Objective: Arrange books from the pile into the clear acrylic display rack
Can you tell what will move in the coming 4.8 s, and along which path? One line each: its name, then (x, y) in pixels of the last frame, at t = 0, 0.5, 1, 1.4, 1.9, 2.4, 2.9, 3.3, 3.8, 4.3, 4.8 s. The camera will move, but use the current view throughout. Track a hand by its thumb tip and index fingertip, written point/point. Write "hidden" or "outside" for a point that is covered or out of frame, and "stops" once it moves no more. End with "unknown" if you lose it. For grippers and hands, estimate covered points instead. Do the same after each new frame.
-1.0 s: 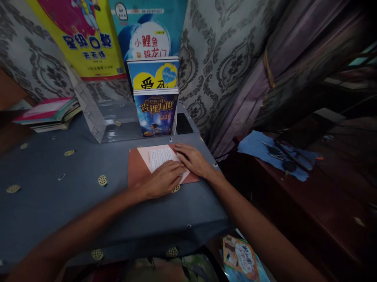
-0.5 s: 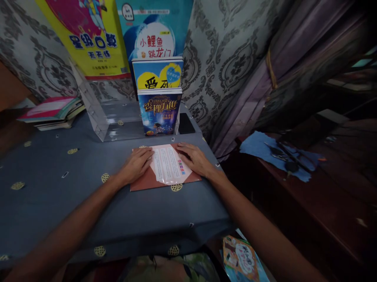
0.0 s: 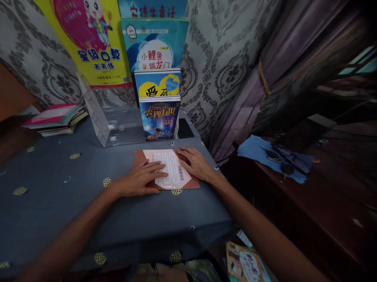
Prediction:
left hand: (160, 192)/(169, 176) (149, 167)/(158, 165) (160, 158)/(161, 155) (160, 157)/(160, 151) (160, 156)/(161, 149) (163, 156)/(165, 150) (179, 159)/(183, 151) (179, 159)/(181, 151) (141, 143)/(146, 144) (150, 148)/(152, 150) (168, 148)/(175, 144)
right hand: (180, 160)/(176, 151) (192, 186)/(191, 184) (179, 163)/(178, 166) (163, 154)/(155, 146) (175, 148)/(168, 144) (180, 137)/(172, 135) (178, 137)/(172, 136) (178, 138)/(172, 140) (177, 142)/(171, 140) (178, 144)/(171, 141) (182, 142)/(174, 138)

